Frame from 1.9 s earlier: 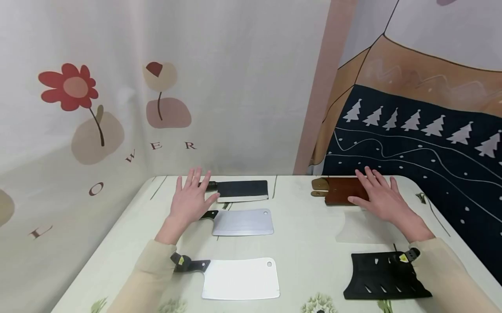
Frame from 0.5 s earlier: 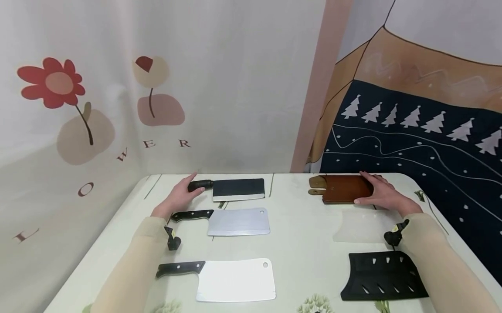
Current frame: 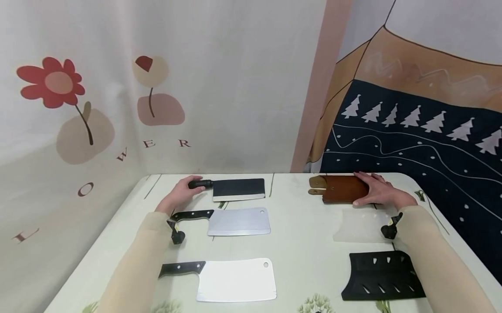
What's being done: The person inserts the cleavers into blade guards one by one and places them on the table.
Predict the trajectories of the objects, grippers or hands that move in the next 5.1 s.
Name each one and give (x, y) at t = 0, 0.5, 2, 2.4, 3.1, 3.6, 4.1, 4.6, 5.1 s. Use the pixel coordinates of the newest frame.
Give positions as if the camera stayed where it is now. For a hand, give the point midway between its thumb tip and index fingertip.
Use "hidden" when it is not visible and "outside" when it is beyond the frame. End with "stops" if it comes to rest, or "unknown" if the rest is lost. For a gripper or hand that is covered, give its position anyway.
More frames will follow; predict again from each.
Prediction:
black-bladed cleaver: (231, 188) (232, 188) (235, 187) (240, 186) (248, 183) (250, 182) (255, 181) (260, 181) (266, 182)
brown leather sheath: (347, 189) (346, 189) (341, 189) (336, 186) (325, 184) (322, 183) (318, 181) (316, 181) (309, 182)
left hand: (196, 182) (197, 184) (198, 184) (201, 183) (209, 180) (211, 178) (216, 177) (222, 176) (231, 176)
right hand: (349, 189) (350, 191) (347, 191) (340, 189) (329, 184) (326, 183) (323, 182) (319, 181) (312, 181)

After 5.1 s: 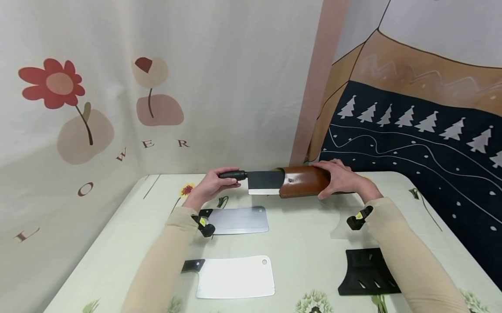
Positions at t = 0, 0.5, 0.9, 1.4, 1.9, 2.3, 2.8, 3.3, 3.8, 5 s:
brown leather sheath: (306, 181) (301, 180) (297, 179) (295, 180) (294, 181) (292, 183) (290, 185) (291, 186) stops
left hand: (229, 176) (238, 175) (245, 173) (249, 173) (251, 173) (249, 175) (241, 176) (238, 176) (231, 175) (179, 200)
right hand: (309, 180) (304, 179) (300, 178) (298, 179) (295, 180) (293, 182) (290, 184) (294, 186) (313, 186) (358, 220)

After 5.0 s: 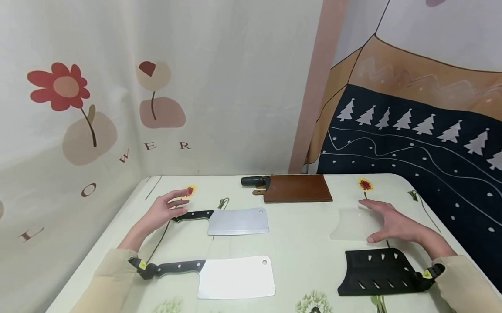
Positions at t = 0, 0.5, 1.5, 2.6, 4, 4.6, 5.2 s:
silver cleaver with black handle: (229, 222) (229, 222) (230, 222) (232, 221) (254, 206) (257, 198) (258, 198)
translucent white blade guard: (359, 224) (359, 224) (361, 226) (355, 221) (325, 215) (323, 214) (321, 211)
left hand: (180, 201) (180, 212) (186, 217) (186, 218) (207, 203) (209, 199) (210, 201)
right hand: (357, 221) (357, 226) (358, 226) (355, 219) (322, 214) (319, 214) (319, 211)

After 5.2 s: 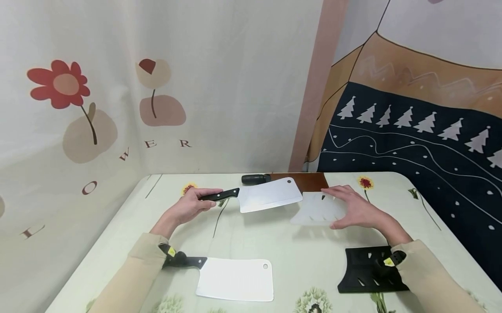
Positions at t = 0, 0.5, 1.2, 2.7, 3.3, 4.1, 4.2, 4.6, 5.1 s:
silver cleaver with black handle: (259, 197) (263, 206) (260, 213) (280, 208) (290, 208) (292, 217) (292, 216) (291, 217) (288, 216)
translucent white blade guard: (322, 210) (324, 208) (321, 212) (310, 209) (309, 207) (310, 218) (310, 217) (308, 218) (304, 218)
left hand: (211, 199) (215, 203) (214, 206) (239, 203) (248, 203) (252, 211) (251, 211) (243, 211) (237, 209)
right hand: (319, 209) (321, 208) (318, 211) (309, 208) (308, 206) (306, 216) (307, 217) (305, 217) (301, 217)

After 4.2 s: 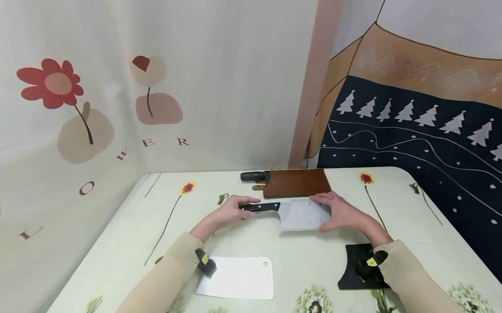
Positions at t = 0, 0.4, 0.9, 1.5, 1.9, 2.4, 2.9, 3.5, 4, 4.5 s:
black slotted blade guard: (365, 269) (365, 269) (365, 269) (365, 269) (365, 269) (365, 269) (365, 269) (365, 269) (365, 269) (374, 275)
left hand: (250, 209) (242, 209) (236, 207) (237, 206) (236, 206) (228, 206) (210, 221) (182, 249) (178, 257) (178, 259)
right hand: (307, 214) (304, 215) (300, 215) (302, 214) (303, 214) (311, 213) (329, 220) (353, 243) (360, 256) (368, 267)

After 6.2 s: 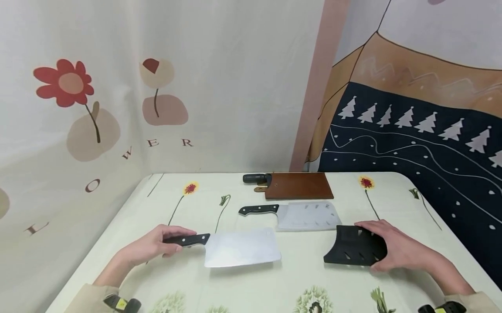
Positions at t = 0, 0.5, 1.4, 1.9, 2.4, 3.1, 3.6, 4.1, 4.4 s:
silver cleaver with black handle: (231, 248) (242, 224) (257, 210) (256, 209) (258, 212) (262, 227) (263, 230) stops
black slotted blade guard: (360, 246) (344, 228) (326, 223) (324, 223) (325, 223) (329, 226) (330, 231) stops
left hand: (181, 243) (195, 225) (211, 215) (211, 215) (212, 218) (214, 227) stops
right hand: (355, 247) (341, 230) (322, 224) (320, 223) (320, 223) (326, 226) (325, 231) stops

